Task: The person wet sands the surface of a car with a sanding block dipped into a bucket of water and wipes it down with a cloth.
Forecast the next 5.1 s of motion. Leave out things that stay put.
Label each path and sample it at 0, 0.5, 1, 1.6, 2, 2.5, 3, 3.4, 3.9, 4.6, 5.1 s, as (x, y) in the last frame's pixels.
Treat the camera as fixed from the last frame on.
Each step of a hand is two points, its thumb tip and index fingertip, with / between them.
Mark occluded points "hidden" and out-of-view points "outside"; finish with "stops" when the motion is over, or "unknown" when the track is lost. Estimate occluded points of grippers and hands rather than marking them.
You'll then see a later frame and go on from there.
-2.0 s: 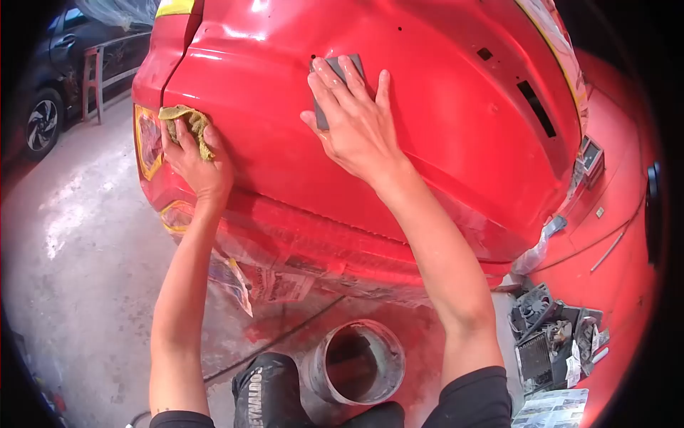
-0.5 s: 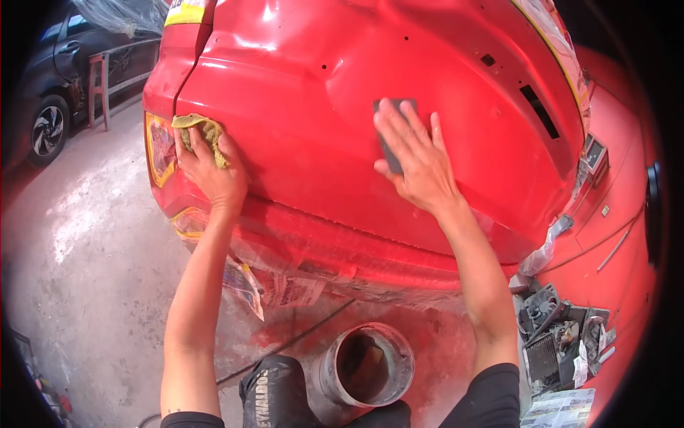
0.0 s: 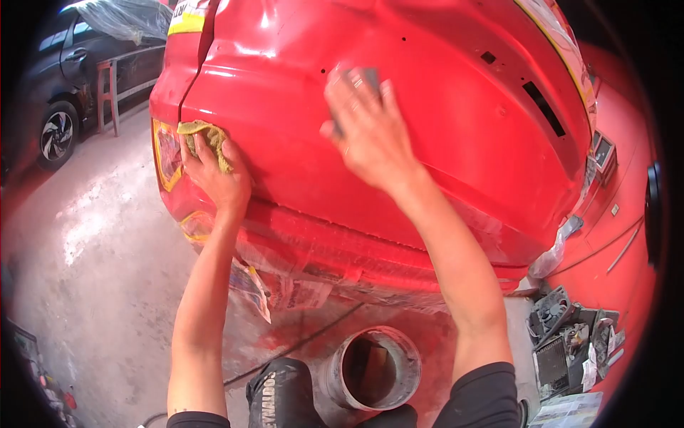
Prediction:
grey sanding block: (355, 98) (390, 146) (368, 133) (352, 108) (359, 129) (516, 172) (512, 176) (437, 329) (406, 362) (401, 359) (384, 360)
yellow cloth: (206, 142) (207, 142) (208, 143) (208, 142) (207, 142) (206, 143) (217, 146) (452, 162) (501, 248) (249, 151) (387, 155)
left hand: (228, 142)/(195, 129) (228, 142)/(195, 131) (228, 140)/(196, 129) (227, 140)/(196, 128) (228, 140)/(195, 129) (228, 141)/(194, 129) (240, 141)/(213, 116) (449, 177)/(467, 152) (493, 263)/(513, 252) (269, 160)/(250, 126) (394, 177)/(410, 147)
right hand: (327, 121)/(328, 88) (373, 178)/(363, 136) (343, 159)/(344, 118) (321, 132)/(332, 92) (329, 156)/(334, 111) (503, 160)/(525, 155) (501, 168)/(521, 154) (429, 324)/(441, 309) (395, 362)/(401, 355) (391, 363)/(396, 354) (375, 364)/(375, 363)

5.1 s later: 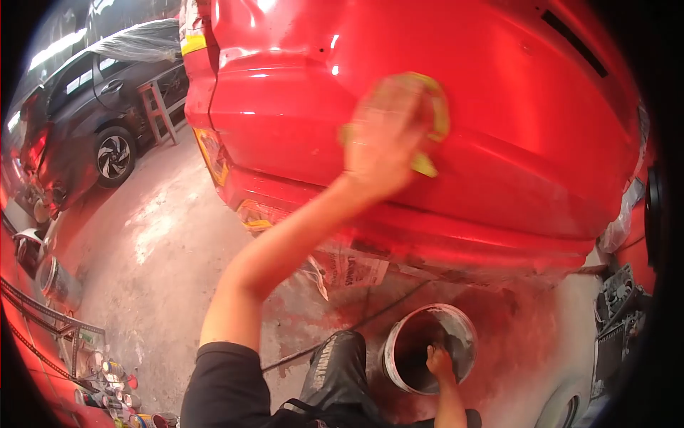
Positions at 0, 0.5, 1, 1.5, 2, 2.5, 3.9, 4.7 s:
grey sanding block: (440, 341) (451, 332) hidden hidden hidden hidden hidden hidden
yellow cloth: (406, 120) (545, 184) (552, 186) (556, 188) (535, 218) (513, 238) (452, 326) (435, 187)
left hand: (419, 142)/(428, 106) (552, 200)/(565, 176) (552, 202)/(572, 186) (555, 201)/(571, 181) (527, 241)/(548, 229) (506, 254)/(525, 248) (461, 334)/(472, 315) (453, 191)/(425, 145)
right hand: (430, 345)/(432, 344) (437, 341)/(441, 334) (448, 349)/(451, 346) (463, 370)/(464, 370) (466, 359)/(465, 359) (438, 348)/(450, 343) (462, 329)/(460, 325) (441, 343)/(441, 344)

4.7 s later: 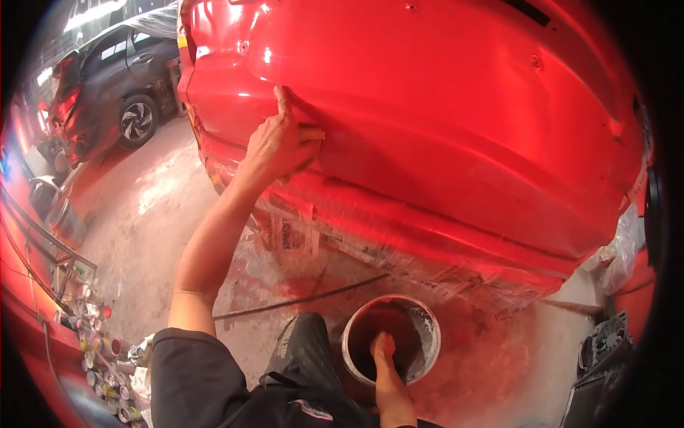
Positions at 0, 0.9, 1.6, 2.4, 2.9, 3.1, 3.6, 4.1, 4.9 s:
grey sanding block: hidden hidden hidden hidden hidden hidden (498, 293) (583, 195) (584, 193)
yellow cloth: (302, 142) (371, 173) (277, 141) (328, 153) (400, 316) (379, 329) (374, 319) stops
left hand: (313, 144)/(303, 110) (394, 180)/(388, 106) (291, 143)/(269, 94) (342, 159)/(323, 96) (397, 323)/(421, 305) (381, 337)/(397, 331) (388, 332)/(395, 324) (384, 332)/(391, 322) (382, 334)/(393, 323)
right hand: (376, 337)/(376, 338) (375, 335)/(377, 336) (375, 337)/(375, 338) (376, 339)/(376, 339) (370, 331)/(370, 335) (375, 329)/(373, 329) (491, 295)/(510, 287) (575, 176)/(586, 180) (577, 180)/(584, 181)

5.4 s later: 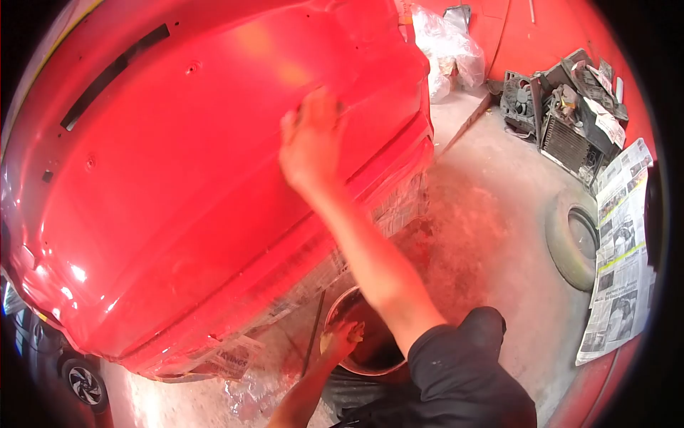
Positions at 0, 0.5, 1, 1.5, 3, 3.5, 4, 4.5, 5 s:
grey sanding block: (316, 111) (291, 129) (325, 83) (322, 75) (337, 128) (383, 112) (367, 119) (343, 134) (348, 131)
right hand: (291, 113)/(315, 92) (260, 147)/(285, 115) (300, 91)/(316, 67) (300, 71)/(316, 56) (316, 155)/(313, 116) (366, 124)/(370, 93) (351, 130)/(361, 98) (326, 153)/(336, 115) (331, 150)/(336, 114)

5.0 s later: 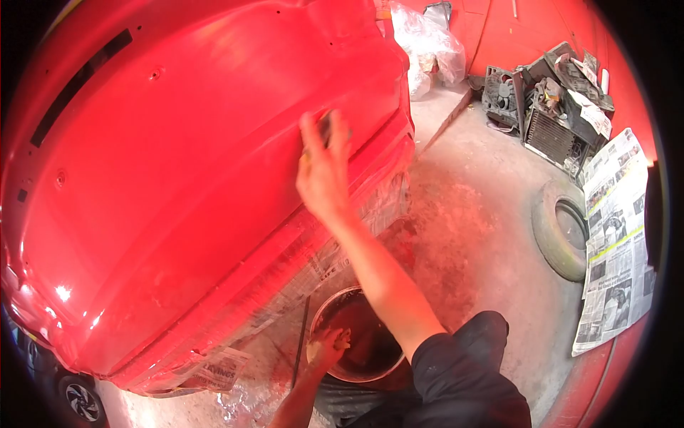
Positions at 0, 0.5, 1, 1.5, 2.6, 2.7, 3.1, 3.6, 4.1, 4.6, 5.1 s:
grey sanding block: (322, 132) (345, 115) (328, 128) (279, 168) (343, 243) (322, 164) (295, 89) (283, 110) (272, 126) (282, 121) (305, 98)
right hand: (304, 154)/(308, 114) (325, 128)/(338, 95) (309, 148)/(322, 108) (265, 199)/(258, 153) (337, 241)/(337, 225) (301, 166)/(321, 134) (265, 98)/(295, 74) (254, 109)/(287, 89) (259, 137)/(280, 110) (259, 125)/(288, 98) (276, 88)/(316, 79)

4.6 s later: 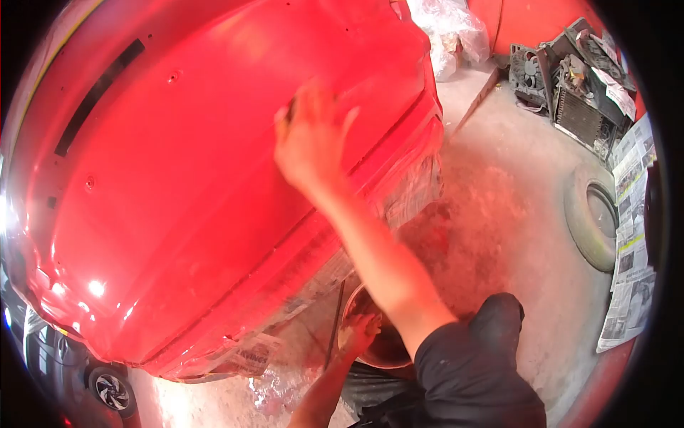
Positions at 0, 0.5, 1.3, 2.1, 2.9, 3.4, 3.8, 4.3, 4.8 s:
grey sanding block: (305, 109) (326, 85) (297, 79) (288, 69) (315, 49) (294, 58) (308, 48) (303, 50) (267, 92)
right hand: (282, 115)/(308, 87) (295, 78)/(335, 66) (271, 84)/(300, 57) (266, 71)/(288, 46) (313, 53)/(313, 34) (275, 77)/(283, 45) (296, 59)/(306, 33) (281, 63)/(292, 41) (245, 110)/(263, 70)

